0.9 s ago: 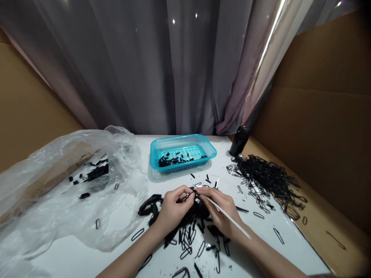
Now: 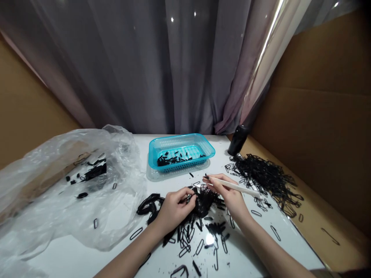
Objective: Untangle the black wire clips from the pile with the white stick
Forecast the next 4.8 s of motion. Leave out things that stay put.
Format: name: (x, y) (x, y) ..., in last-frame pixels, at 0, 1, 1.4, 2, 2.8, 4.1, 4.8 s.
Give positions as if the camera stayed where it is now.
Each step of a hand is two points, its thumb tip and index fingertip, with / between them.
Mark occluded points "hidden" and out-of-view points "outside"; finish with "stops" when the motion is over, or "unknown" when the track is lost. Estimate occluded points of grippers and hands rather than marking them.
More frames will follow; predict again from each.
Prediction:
white stick: (233, 186) (229, 202) (225, 198) (224, 194) (227, 202) (223, 206) (234, 190)
small bunch of black wire clips: (190, 195) (191, 190) (193, 189) (193, 190) (192, 189) (190, 188) (182, 186)
left hand: (194, 197)/(194, 199) (195, 193)/(188, 191) (192, 186)/(194, 187) (194, 184)/(194, 189) (195, 190)/(195, 193) (195, 190)/(194, 193) (185, 189)/(187, 188)
right hand: (212, 178)/(208, 179) (204, 193)/(197, 190) (204, 192)/(198, 191) (202, 189)/(197, 188) (202, 193)/(196, 192) (202, 191)/(196, 191) (211, 179)/(207, 179)

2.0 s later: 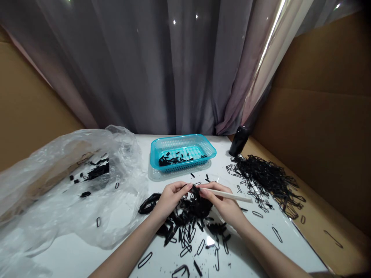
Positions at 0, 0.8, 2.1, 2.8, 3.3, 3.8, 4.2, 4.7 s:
white stick: (225, 195) (228, 203) (224, 207) (234, 191) (228, 190) (241, 185) (222, 184) (219, 184)
small bunch of black wire clips: (194, 190) (193, 189) (191, 189) (183, 186) stops
left hand: (195, 184)/(195, 189) (196, 190)/(195, 193) (196, 191)/(194, 193) (186, 189)/(188, 189) (188, 186)/(189, 186) (189, 184)/(188, 184) (192, 186)/(190, 187) (191, 185)/(189, 188)
right hand: (203, 190)/(198, 189) (203, 194)/(197, 192) (203, 192)/(197, 191) (212, 179)/(208, 179) (209, 181)/(207, 184) (219, 174)/(214, 173) (206, 181)/(205, 182) (207, 180)/(205, 181)

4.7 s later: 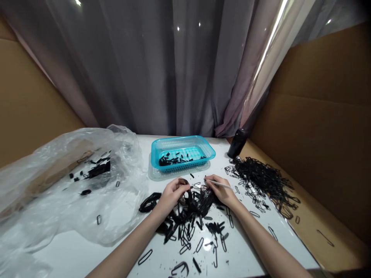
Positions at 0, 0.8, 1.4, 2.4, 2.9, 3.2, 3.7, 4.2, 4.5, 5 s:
white stick: (218, 184) (221, 189) (220, 192) (222, 198) (220, 204) (218, 207) (222, 207) (232, 191) (224, 200) (227, 200)
small bunch of black wire clips: (184, 184) (184, 188) (186, 188) (187, 189) (186, 189) (187, 189) (188, 189) (184, 184) (191, 186) (193, 189)
left hand: (191, 184)/(188, 187) (196, 190)/(194, 190) (195, 188)/(192, 190) (193, 184)/(192, 191) (194, 183)/(191, 195) (193, 182)/(192, 192) (192, 183)/(183, 197) (187, 178)/(181, 190) (191, 182)/(186, 193) (193, 184)/(190, 194)
right hand: (206, 180)/(204, 181) (202, 187)/(197, 186) (200, 189)/(195, 187) (201, 191)/(194, 190) (199, 200)/(193, 198) (198, 197)/(190, 193) (199, 201)/(189, 200) (211, 184)/(205, 184) (204, 184)/(198, 184) (201, 189)/(203, 188)

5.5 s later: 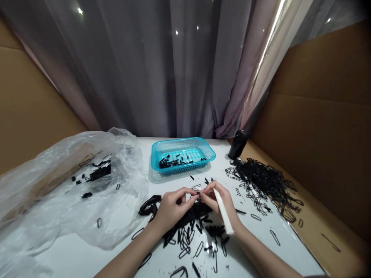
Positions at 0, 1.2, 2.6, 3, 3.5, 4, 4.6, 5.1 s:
white stick: (223, 210) (224, 206) (227, 197) (225, 205) (222, 207) (214, 213) (228, 201) (230, 202)
small bunch of black wire clips: (194, 194) (194, 198) (189, 203) (184, 188) (184, 188) (187, 188) (196, 189) (196, 192)
left hand: (195, 196)/(194, 197) (195, 199)/(197, 198) (195, 203)/(197, 204) (189, 185)/(188, 186) (189, 184)/(189, 184) (192, 183)/(192, 181) (195, 190)/(196, 188) (195, 192)/(193, 197)
right hand: (199, 193)/(205, 195) (200, 193)/(211, 194) (211, 185)/(220, 187) (204, 192)/(212, 194) (203, 191)/(209, 196) (192, 206)/(197, 199) (204, 193)/(211, 191) (204, 193)/(209, 192)

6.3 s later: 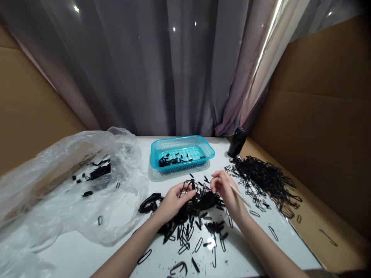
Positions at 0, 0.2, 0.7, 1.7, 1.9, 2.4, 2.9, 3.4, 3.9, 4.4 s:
white stick: (239, 196) (236, 194) (226, 197) (222, 200) (222, 209) (221, 210) (235, 190) (236, 186) (228, 190) (225, 195)
small bunch of black wire clips: (190, 186) (190, 185) (190, 185) (189, 188) (189, 189) (188, 192) (188, 184) (187, 182) (184, 180) (191, 190)
left hand: (196, 191)/(193, 194) (195, 188)/(192, 192) (195, 190)/(192, 195) (194, 192)/(191, 194) (194, 192)/(190, 196) (194, 193)/(190, 198) (194, 192)/(190, 194) (194, 188)/(190, 189) (192, 187)/(188, 185) (194, 194)/(193, 196)
right hand: (220, 171)/(211, 177) (217, 176)/(203, 182) (204, 190)/(199, 186) (200, 196)/(195, 193) (200, 198)/(195, 201) (200, 196)/(193, 200) (210, 179)/(207, 180) (213, 176)/(211, 179) (205, 186)/(203, 188) (202, 192)/(199, 194)

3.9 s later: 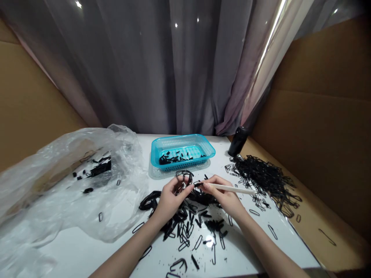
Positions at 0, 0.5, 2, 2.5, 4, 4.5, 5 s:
white stick: (228, 188) (225, 194) (231, 185) (229, 195) (224, 202) (223, 208) (223, 202)
small bunch of black wire clips: (184, 178) (192, 188) (181, 180) (187, 182) (193, 190) (191, 187) (192, 186)
left hand: (192, 185)/(189, 183) (194, 192)/(193, 195) (189, 183)/(189, 182) (195, 187)/(193, 188) (199, 200)/(196, 201) (197, 194)/(192, 195) (197, 192)/(195, 193)
right hand: (205, 184)/(203, 187) (202, 190)/(199, 193) (208, 180)/(206, 183) (204, 185)/(200, 186) (199, 194)/(209, 193) stops

